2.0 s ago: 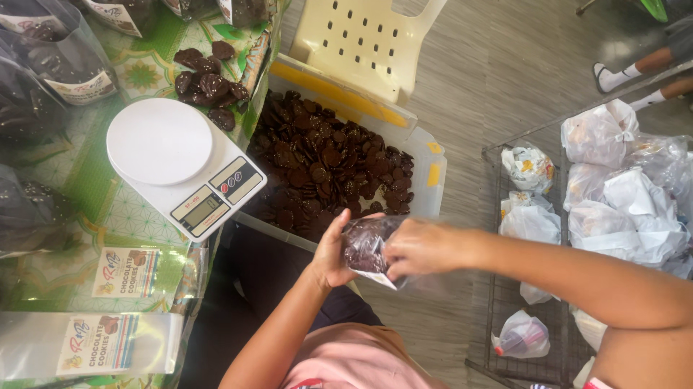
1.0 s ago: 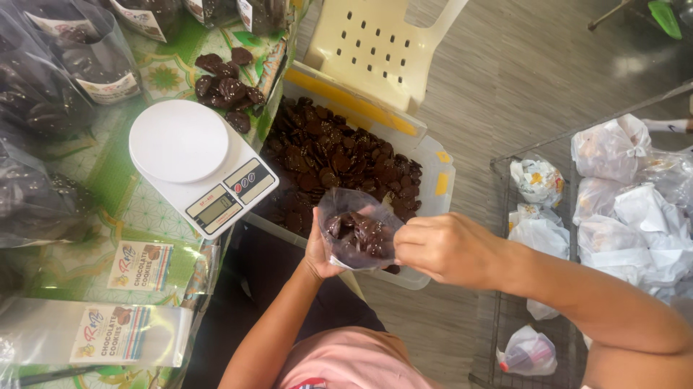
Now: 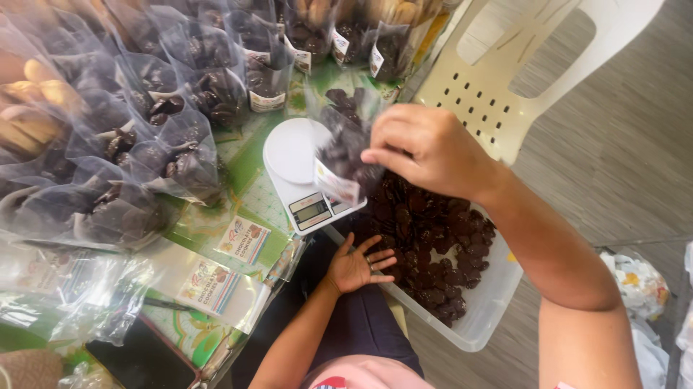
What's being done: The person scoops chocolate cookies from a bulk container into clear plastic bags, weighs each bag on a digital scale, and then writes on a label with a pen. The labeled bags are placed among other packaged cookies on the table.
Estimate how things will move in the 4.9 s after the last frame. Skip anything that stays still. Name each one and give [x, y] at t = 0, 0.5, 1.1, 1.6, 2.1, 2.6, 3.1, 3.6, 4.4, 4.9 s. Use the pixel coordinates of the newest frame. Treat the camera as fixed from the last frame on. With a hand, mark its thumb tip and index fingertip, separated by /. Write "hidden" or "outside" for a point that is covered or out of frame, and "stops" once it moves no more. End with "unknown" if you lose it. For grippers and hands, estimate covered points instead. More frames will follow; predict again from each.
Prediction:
clear labeled bag of chocolate cookies: [344, 149] [308, 132] [308, 132] [308, 132] [308, 134] [310, 132] [310, 132] [405, 172] [314, 74] [314, 74]
right hand: [371, 160]/[385, 151] [337, 159]/[341, 115] [398, 266]/[393, 244] [303, 116]/[293, 114] [316, 110]/[316, 111] [441, 108]/[447, 76] [379, 148]/[371, 112] [417, 123]/[422, 130] [343, 65]/[353, 63] [295, 115]/[296, 108]

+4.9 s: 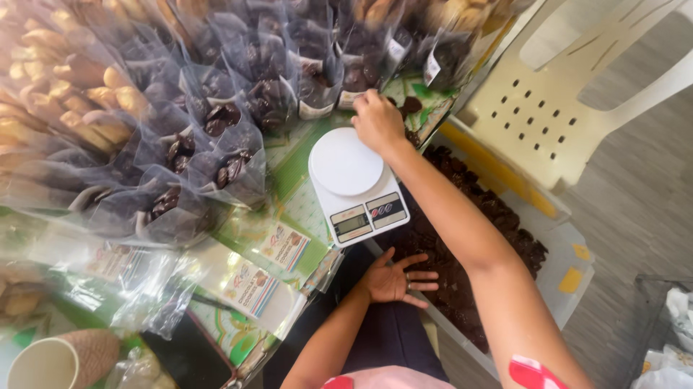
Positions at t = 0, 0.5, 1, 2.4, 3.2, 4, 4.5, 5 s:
clear labeled plastic cookie bag: [277, 243] [302, 248] [420, 265] [464, 303] [485, 307] [485, 312] [485, 314] [498, 307]
left hand: [392, 248]/[426, 258] [403, 257]/[430, 264] [357, 237]/[387, 222] [440, 267]/[439, 272] [455, 289]/[459, 276] [444, 283]/[450, 277] [460, 277]/[462, 272] [471, 288]/[474, 273]
right hand: [346, 122]/[348, 115] [313, 272]/[311, 231] [419, 259]/[418, 255] [469, 262]/[464, 284] [490, 302]/[495, 283] [495, 299]/[496, 285] [487, 288]/[495, 282] [491, 295]/[505, 286]

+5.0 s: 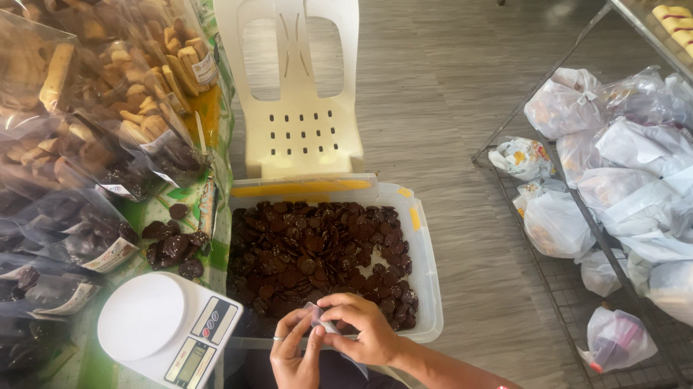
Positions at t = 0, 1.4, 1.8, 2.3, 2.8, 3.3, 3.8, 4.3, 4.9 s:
clear labeled plastic cookie bag: [334, 340] [313, 272] [321, 282] [313, 306] [317, 309] [352, 310] [376, 328] [373, 339] [368, 339]
left hand: [322, 329]/[315, 314] [293, 293]/[290, 284] [323, 315]/[330, 282] [339, 328]/[336, 296] [360, 332]/[356, 309] [389, 345]/[394, 330] [349, 319]/[339, 293] [346, 338]/[339, 304] [314, 334]/[318, 299]
right hand: [321, 336]/[324, 319] [336, 284]/[332, 281] [345, 290]/[341, 266] [329, 319]/[323, 302] [352, 323]/[361, 292] [339, 299]/[327, 282] [338, 331]/[345, 328] [326, 358]/[324, 344] [331, 348]/[325, 341]

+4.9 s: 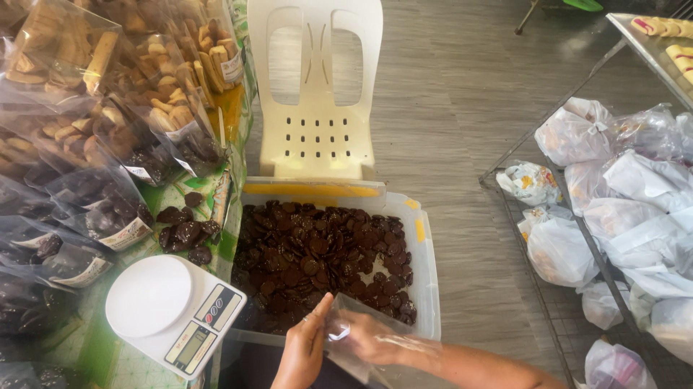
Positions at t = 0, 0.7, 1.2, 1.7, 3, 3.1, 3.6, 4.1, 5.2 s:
clear labeled plastic cookie bag: [371, 340] [373, 352] [381, 347] [386, 348] [371, 340] [377, 353] [382, 343] [376, 339] [318, 306]
left hand: [319, 330]/[326, 297] [340, 347]/[326, 290] [336, 369]/[330, 302] [324, 363]/[333, 309] [336, 340]/[329, 291] [345, 342]/[348, 299] [356, 341]/[345, 300] [344, 327]/[346, 300] [285, 289]/[313, 275]
right hand: [335, 345]/[329, 338] [326, 356]/[322, 368] [335, 345]/[331, 341] [341, 355]/[344, 339] [334, 344]/[333, 344] [335, 350]/[330, 356] [336, 343]/[332, 338] [341, 339]/[326, 345] [364, 218]/[383, 209]

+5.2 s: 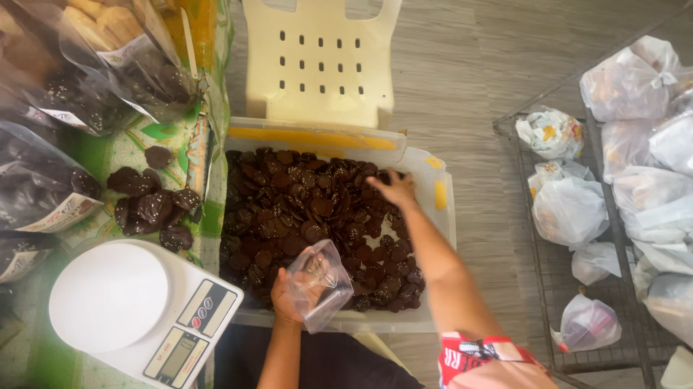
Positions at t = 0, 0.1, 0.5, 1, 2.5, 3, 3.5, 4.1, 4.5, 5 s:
clear labeled plastic cookie bag: [318, 284] [323, 282] [323, 265] [318, 253] [317, 248] [310, 263] [310, 266] [323, 269] [326, 251] [322, 255]
handful of chocolate cookies: hidden hidden hidden [357, 236] [317, 273] [311, 271] [310, 270] [320, 274] [315, 263] hidden
handful of chocolate cookies: hidden hidden hidden hidden hidden hidden hidden [362, 249] [378, 231] [313, 267]
left hand: [280, 265]/[312, 247] [282, 267]/[314, 247] [279, 259]/[313, 243] [283, 252]/[314, 239] [274, 247]/[306, 237] [263, 257]/[305, 240] [268, 256]/[312, 238] [272, 258]/[319, 240] [273, 251]/[313, 237] [274, 246]/[316, 232]
right hand: [370, 179]/[390, 167] [342, 187]/[368, 168] [341, 242]/[344, 211] [336, 269]/[343, 225] [323, 280]/[329, 244] [362, 293]/[356, 252] [352, 287]/[347, 252] [349, 270]/[349, 242] [377, 241]/[368, 212] [318, 289]/[299, 251]

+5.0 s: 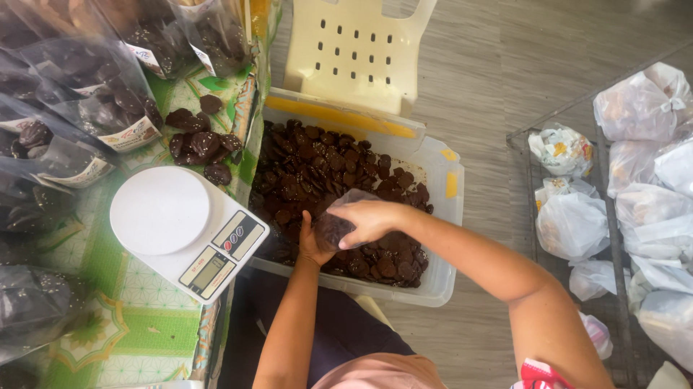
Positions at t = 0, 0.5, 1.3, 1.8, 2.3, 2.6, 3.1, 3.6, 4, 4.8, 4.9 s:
clear labeled plastic cookie bag: [344, 219] [337, 229] [347, 230] [351, 211] [353, 212] [360, 224] [371, 260] [364, 257] [370, 259] [370, 268] [363, 272]
handful of chocolate cookies: hidden hidden [372, 219] [411, 182] [352, 207] [350, 226] [351, 257] [347, 259] [347, 260] [351, 271] [351, 274]
left hand: [301, 208]/[339, 203] [296, 210]/[334, 204] [305, 211]/[343, 206] [307, 208]/[337, 200] [309, 207]/[337, 203] [317, 216]/[344, 201] [317, 245]/[344, 217] [306, 236]/[339, 219] [305, 240]/[337, 221] [301, 243]/[351, 224] [300, 252]/[346, 224]
right hand: [341, 243]/[326, 209] [393, 202]/[406, 183] [360, 226]/[360, 211] [403, 194]/[401, 174] [382, 188]/[388, 168] [379, 225]/[362, 209] [380, 275]/[374, 255] [384, 287]/[374, 253] [376, 282]/[374, 256] [377, 263]/[362, 255] [379, 267]/[356, 266]

